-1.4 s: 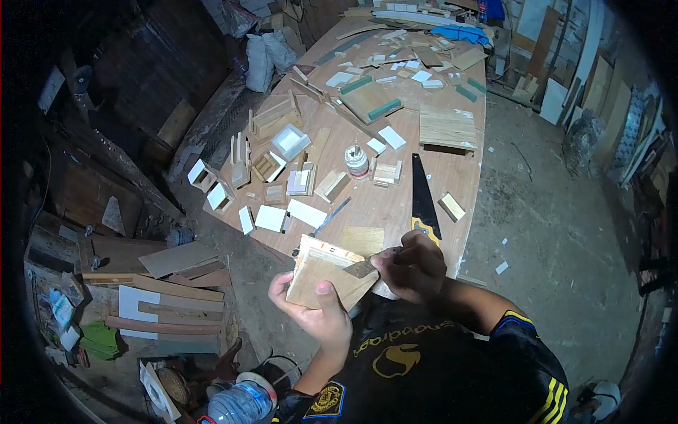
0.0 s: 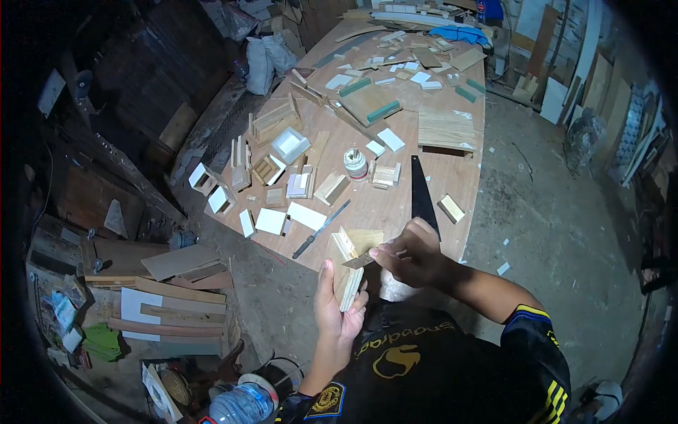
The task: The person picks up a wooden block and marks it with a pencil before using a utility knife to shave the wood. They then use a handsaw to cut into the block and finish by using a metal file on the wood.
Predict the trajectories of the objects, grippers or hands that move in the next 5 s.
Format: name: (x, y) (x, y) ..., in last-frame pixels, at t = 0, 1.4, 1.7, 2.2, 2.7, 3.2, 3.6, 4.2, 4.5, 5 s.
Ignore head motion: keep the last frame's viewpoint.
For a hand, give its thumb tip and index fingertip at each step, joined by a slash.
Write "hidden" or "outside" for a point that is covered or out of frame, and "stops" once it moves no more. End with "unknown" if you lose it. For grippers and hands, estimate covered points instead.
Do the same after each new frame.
layered plywood block: (346, 269) (322, 272) (322, 263) (323, 255) (322, 253) (313, 269) (323, 275) (330, 285) (326, 282) (328, 288)
flat metal blade: (363, 260) (379, 232) (370, 250) (325, 284) (315, 269) (353, 236) (342, 263) (337, 286) (340, 244) (339, 252)
left hand: (320, 263)/(344, 259) (332, 287)/(303, 259) (328, 276)/(312, 255) (326, 276)/(307, 243) (326, 276)/(310, 248) (292, 270)/(293, 252) (289, 261)/(307, 248) (298, 259)/(317, 252) stops
right hand: (383, 256)/(377, 254) (384, 243)/(380, 230) (381, 253)/(382, 245) (346, 279)/(351, 274) (341, 273)/(334, 268) (370, 236)/(365, 227) (355, 265)/(351, 256) (354, 285)/(346, 274) (347, 251)/(345, 241) (353, 258)/(348, 249)

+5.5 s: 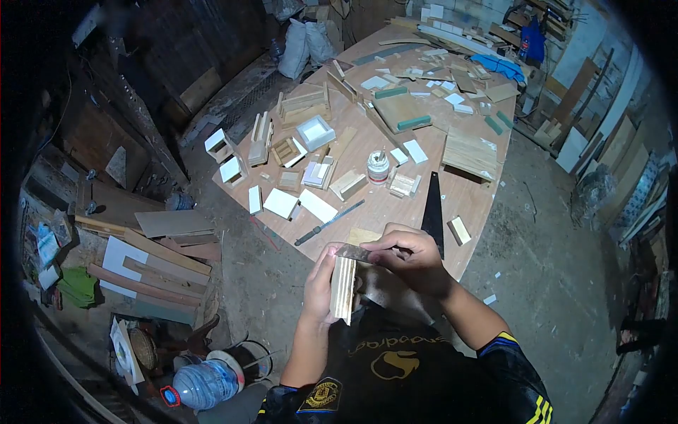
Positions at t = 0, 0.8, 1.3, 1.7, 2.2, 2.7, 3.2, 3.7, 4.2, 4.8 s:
layered plywood block: (342, 287) (349, 293) (352, 296) (357, 296) (355, 291) (362, 294) (362, 288) (366, 288) (376, 301) (366, 289)
flat metal blade: (357, 253) (365, 265) (372, 272) (377, 274) (380, 270) (382, 274) (387, 272) (383, 271) (381, 284) (387, 269)
left hand: (328, 248)/(349, 250) (339, 248)/(355, 251) (341, 250)/(358, 256) (354, 252)/(369, 259) (352, 247)/(368, 252) (362, 250)/(375, 259) (357, 242)/(373, 247) (364, 247)/(379, 255) (376, 254)/(388, 259) (362, 244)/(379, 253)
right hand: (372, 259)/(366, 247) (381, 271)/(380, 263) (396, 277)/(390, 269) (394, 282)/(391, 272) (399, 280)/(396, 270) (398, 283)/(395, 271) (406, 283)/(401, 271) (395, 282)/(394, 271) (396, 290)/(395, 278) (405, 278)/(404, 263)

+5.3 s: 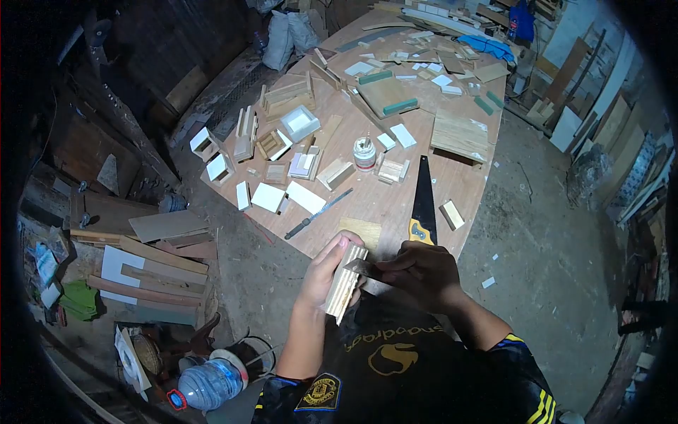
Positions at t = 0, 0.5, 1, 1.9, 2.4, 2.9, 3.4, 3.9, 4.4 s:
layered plywood block: (345, 283) (344, 284) (355, 293) (354, 282) (356, 283) (356, 284) (358, 275) (383, 243) (389, 227)
flat metal blade: (364, 268) (361, 271) (358, 276) (369, 272) (370, 274) (365, 272) (370, 270) (394, 229) (406, 224)
left hand: (340, 236)/(358, 242) (341, 235)/(358, 243) (356, 243)/(372, 250) (351, 237)/(368, 246) (350, 236)/(366, 243) (351, 244)/(367, 252) (360, 228)/(375, 237) (392, 219)/(398, 208) (412, 204)/(419, 208)
right hand: (383, 280)/(383, 268) (382, 279)/(379, 269) (373, 284)/(372, 273) (394, 282)/(390, 269) (393, 286)/(387, 272) (384, 293)/(382, 275) (392, 284)/(390, 272) (407, 248)/(409, 240) (416, 246)/(417, 231)

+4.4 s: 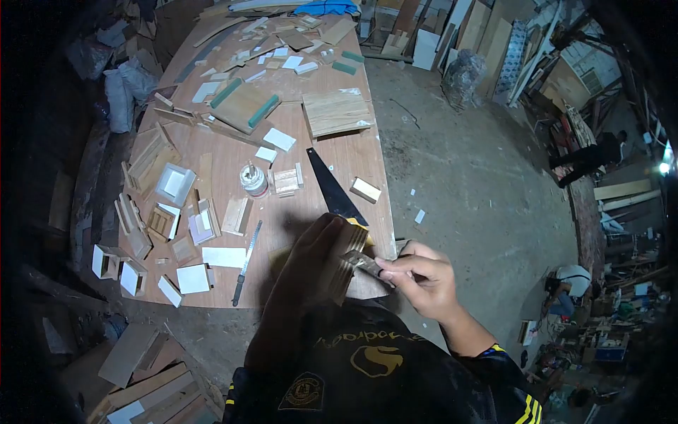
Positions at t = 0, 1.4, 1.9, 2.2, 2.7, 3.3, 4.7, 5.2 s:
layered plywood block: (341, 265) (331, 268) (337, 271) (340, 273) (344, 275) (340, 279) (319, 273) (324, 277)
flat metal blade: (364, 263) (328, 267) (346, 268) (350, 271) (346, 276) (350, 277) (362, 266) (346, 274)
left hand: (352, 233)/(356, 227) (337, 262)/(337, 233) (329, 226)/(346, 235) (332, 227)/(346, 235) (346, 264)/(350, 237) (346, 255)/(353, 244) (300, 228)/(315, 229) (312, 228)/(327, 234)
right hand: (386, 277)/(380, 265) (352, 280)/(348, 271) (368, 279)/(365, 278) (372, 283)/(367, 277) (368, 286)/(363, 280) (364, 286)/(361, 285) (374, 264)/(368, 268) (357, 273)/(355, 272)

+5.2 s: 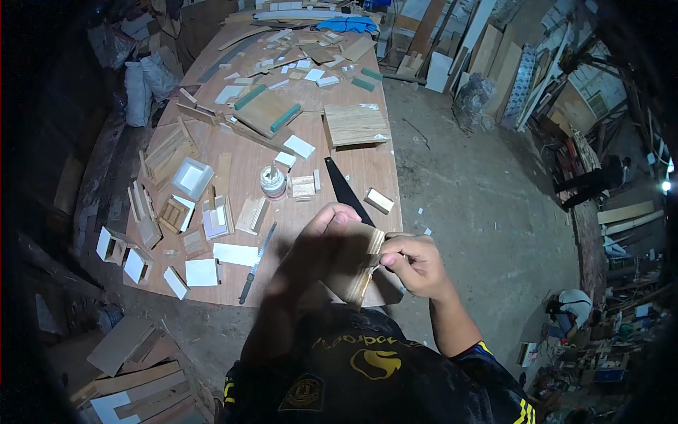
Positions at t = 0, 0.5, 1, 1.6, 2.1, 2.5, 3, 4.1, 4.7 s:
layered plywood block: (351, 262) (367, 260) (372, 250) (396, 249) (404, 259) (413, 261) (418, 255) (407, 258) (391, 272)
flat metal blade: (373, 259) (384, 254) (387, 259) (404, 254) (417, 265) (420, 270) (420, 263) (421, 262) (404, 267)
left hand: (344, 213)/(355, 223) (369, 207)/(382, 233) (364, 198)/(381, 222) (388, 195)/(395, 218) (398, 205)/(406, 228) (408, 208)/(416, 231) (411, 202)/(419, 225) (396, 207)/(408, 229) (379, 237)/(396, 250)
right hand: (383, 257)/(380, 258) (397, 254)/(395, 254) (405, 258)/(403, 259) (422, 248)/(417, 249) (432, 257)/(431, 255) (431, 264)/(432, 257) (431, 261)/(431, 252) (437, 267)/(434, 259) (420, 267)/(413, 277)

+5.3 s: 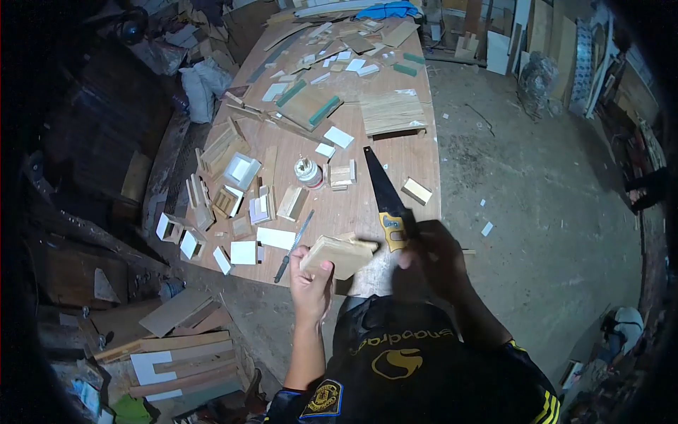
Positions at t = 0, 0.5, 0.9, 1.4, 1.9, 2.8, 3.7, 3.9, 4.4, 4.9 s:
layered plywood block: (337, 258) (275, 245) (265, 233) (268, 227) (262, 227) (267, 241) (272, 246) (281, 253) (293, 258) (310, 257)
flat metal blade: (410, 226) (330, 246) (300, 255) (291, 249) (297, 249) (330, 240) (307, 241) (285, 249) (289, 255) (315, 254)
left hand: (328, 259)/(311, 251) (245, 239)/(262, 224) (234, 225)/(247, 212) (260, 233)/(263, 213) (229, 221)/(241, 204) (275, 258)/(263, 225) (236, 220)/(268, 206) (260, 221)/(287, 221) (276, 224)/(301, 226) (284, 232)/(321, 218)
right hand: (410, 248)/(412, 235) (343, 255)/(340, 247) (314, 269)/(309, 253) (311, 259)/(305, 254) (315, 259)/(305, 251) (324, 253)/(329, 245) (317, 251)/(314, 239) (301, 256)/(294, 239) (324, 263)/(304, 252) (333, 259)/(329, 252)

